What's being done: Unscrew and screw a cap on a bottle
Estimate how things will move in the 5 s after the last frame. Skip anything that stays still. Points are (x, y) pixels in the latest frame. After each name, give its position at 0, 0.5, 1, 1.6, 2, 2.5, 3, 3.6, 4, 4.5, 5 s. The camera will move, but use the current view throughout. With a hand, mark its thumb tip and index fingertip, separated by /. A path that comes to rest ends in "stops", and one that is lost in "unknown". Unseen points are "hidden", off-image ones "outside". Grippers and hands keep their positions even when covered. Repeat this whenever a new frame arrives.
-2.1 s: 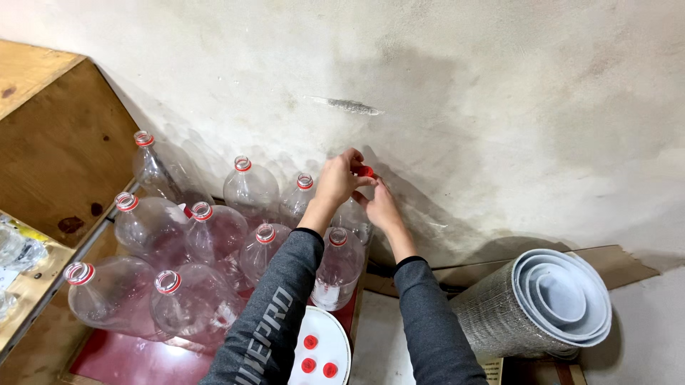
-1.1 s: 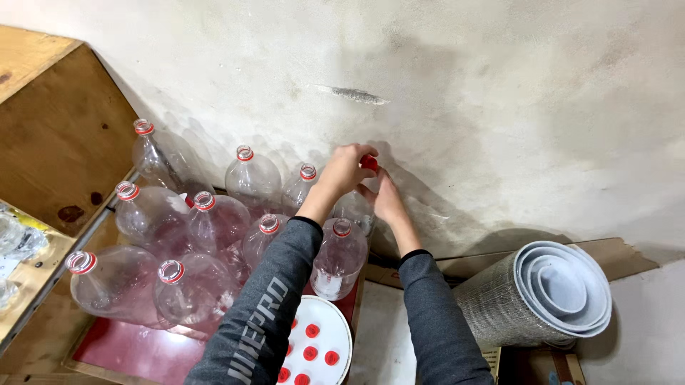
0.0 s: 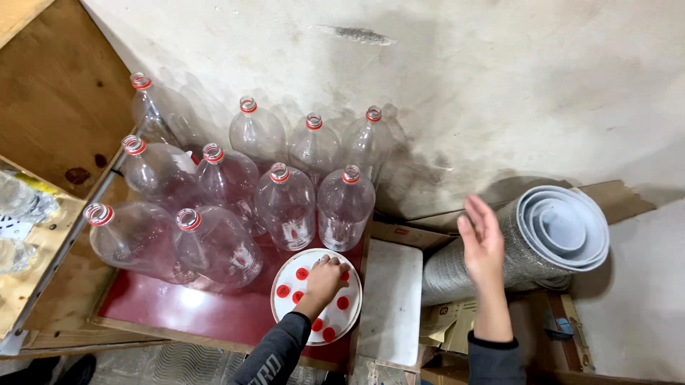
left hand: (347, 287)/(346, 271) (344, 288)/(345, 271) (339, 275)/(322, 293) (302, 342)/(309, 340) outside outside outside outside unknown
right hand: (461, 218)/(471, 196) (468, 278)/(474, 254) (450, 315)/(447, 292) outside outside outside outside unknown

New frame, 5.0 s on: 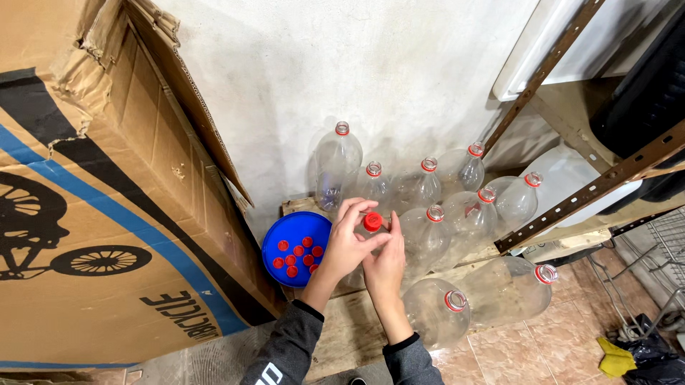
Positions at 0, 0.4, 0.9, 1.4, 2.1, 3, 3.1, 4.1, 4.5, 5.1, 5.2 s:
red bottle cap: hidden hidden hidden hidden (331, 125) (344, 131) stops
left hand: (389, 238)/(376, 204) (385, 240)/(370, 204) (324, 250)/(330, 242) (319, 277)/(320, 277) (338, 131)/(334, 119) (350, 135)/(349, 122) (351, 134)/(348, 122) (350, 135)/(350, 121) (351, 134)/(345, 110) (310, 211)/(307, 206) (310, 253)/(305, 249)
right hand: (355, 238)/(394, 214) (354, 240)/(395, 216) (358, 239)/(399, 214) (370, 269)/(392, 247) (331, 141)/(369, 133) (334, 146)/(369, 132) (334, 146)/(369, 133) (336, 147)/(365, 131) (335, 152)/(367, 132) (335, 149)/(373, 130) (331, 148)/(369, 126)

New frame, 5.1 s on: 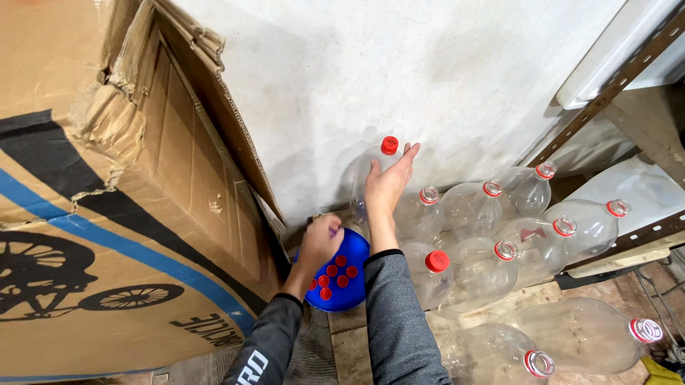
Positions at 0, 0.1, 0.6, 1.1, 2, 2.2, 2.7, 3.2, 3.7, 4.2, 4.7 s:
red bottle cap: hidden hidden hidden (413, 188) (428, 194) (428, 193) (432, 198) stops
red bottle cap: hidden hidden hidden hidden hidden hidden hidden hidden (422, 345) (555, 376) (557, 376)
left hand: (344, 231)/(340, 224) (342, 274)/(336, 268) (332, 294)/(333, 289) (422, 199)/(416, 187) (442, 208)/(440, 186) (426, 201)/(439, 174) (367, 226)/(369, 204) (315, 288)/(315, 279) (427, 357)/(429, 346) outside/(560, 378) outside/(569, 379)
right hand: (374, 165)/(419, 145) (372, 165)/(417, 142) (351, 253)/(356, 223) (425, 224)/(455, 191) (420, 212)/(443, 182) (417, 215)/(444, 182) (444, 206)/(467, 176) (502, 327)/(521, 281) outside/(566, 354) outside/(530, 348) (510, 380)/(531, 347)

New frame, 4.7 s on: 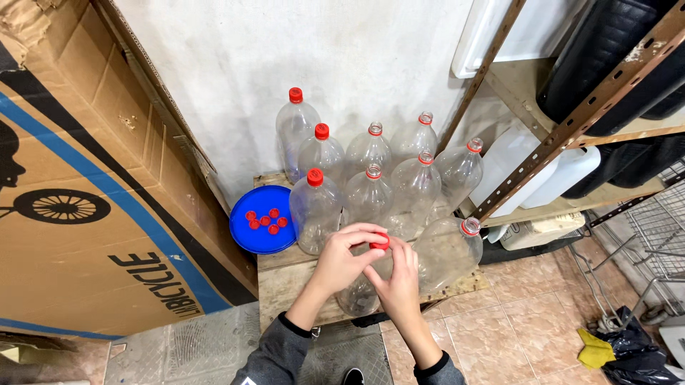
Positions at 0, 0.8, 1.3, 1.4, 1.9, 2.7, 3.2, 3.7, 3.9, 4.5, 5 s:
red bottle cap: (273, 229) (273, 229) (273, 229) (273, 229) (273, 226) (354, 181) (373, 170) stops
left hand: (383, 250)/(387, 243) (386, 249)/(382, 223) (363, 250)/(364, 216) (331, 244)/(331, 225) (279, 236)/(279, 222) (363, 187)/(357, 180) (381, 174)/(375, 164) (378, 184)/(387, 163) (377, 180)/(382, 151) (372, 178)/(380, 152) (310, 160)/(309, 130)
right hand: (365, 265)/(383, 240) (366, 265)/(379, 236) (366, 265)/(382, 239) (364, 268)/(382, 237) (409, 305)/(430, 269) (370, 193)/(384, 169) (368, 192)/(373, 172) (368, 192)/(376, 175) (369, 195)/(375, 175) (369, 193)/(376, 174) (371, 192)/(380, 169)

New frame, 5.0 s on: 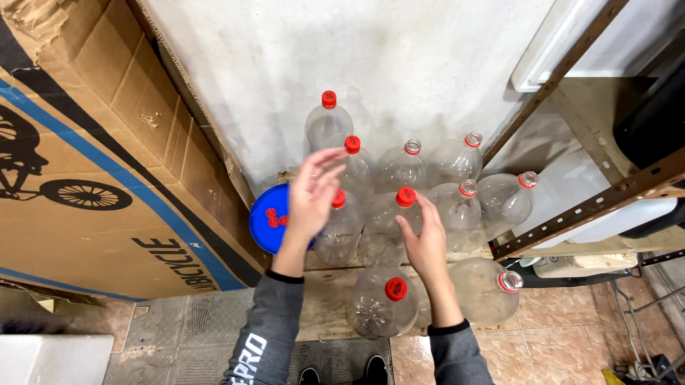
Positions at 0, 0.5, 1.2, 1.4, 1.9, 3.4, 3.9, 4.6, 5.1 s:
red bottle cap: hidden hidden (403, 157) (425, 139) (425, 143) stops
left hand: (336, 181)/(338, 148) (287, 220)/(291, 216) (403, 168)/(399, 160) (428, 149)/(419, 136) (426, 153)/(424, 140) (422, 154)/(424, 133) (416, 151)/(424, 134) (423, 151)/(421, 122) (386, 137)/(394, 98)
right hand: (399, 218)/(413, 194) (446, 277)/(450, 251) (420, 179)/(437, 150) (405, 174)/(422, 152) (412, 168)/(416, 150) (410, 171)/(416, 153) (410, 170)/(417, 152) (409, 171)/(418, 153) (416, 171)/(429, 148)

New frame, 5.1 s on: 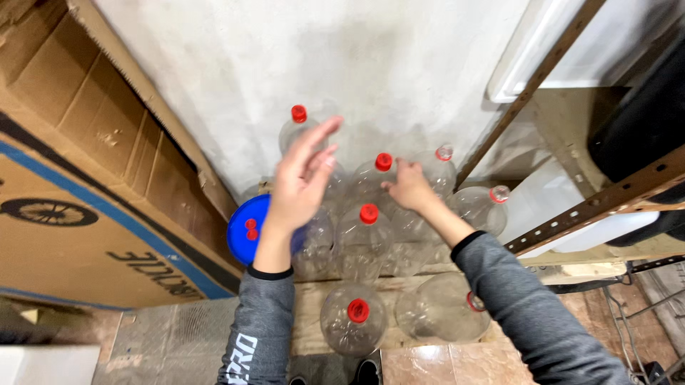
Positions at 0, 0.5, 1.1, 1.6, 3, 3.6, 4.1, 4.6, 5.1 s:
red bottle cap: (253, 234) (239, 237) (213, 244) (476, 313) (474, 299) stops
red bottle cap: (275, 235) (275, 235) (275, 235) (275, 235) (275, 235) hidden hidden (243, 271) (447, 206)
left hand: (330, 158)/(334, 120) (256, 240)/(254, 222) (222, 248)/(210, 235) (488, 325)/(483, 311) outside (270, 241)/(278, 228) (275, 240)/(281, 228) (254, 270)/(235, 271) (451, 209)/(447, 194)
right hand: (383, 185)/(398, 161) (463, 204)/(468, 167) (484, 342)/(501, 293) (447, 319)/(451, 289) (453, 323)/(461, 277) (522, 373)/(531, 349) (529, 383)/(536, 362) (522, 280)/(518, 262) (428, 217)/(426, 194)

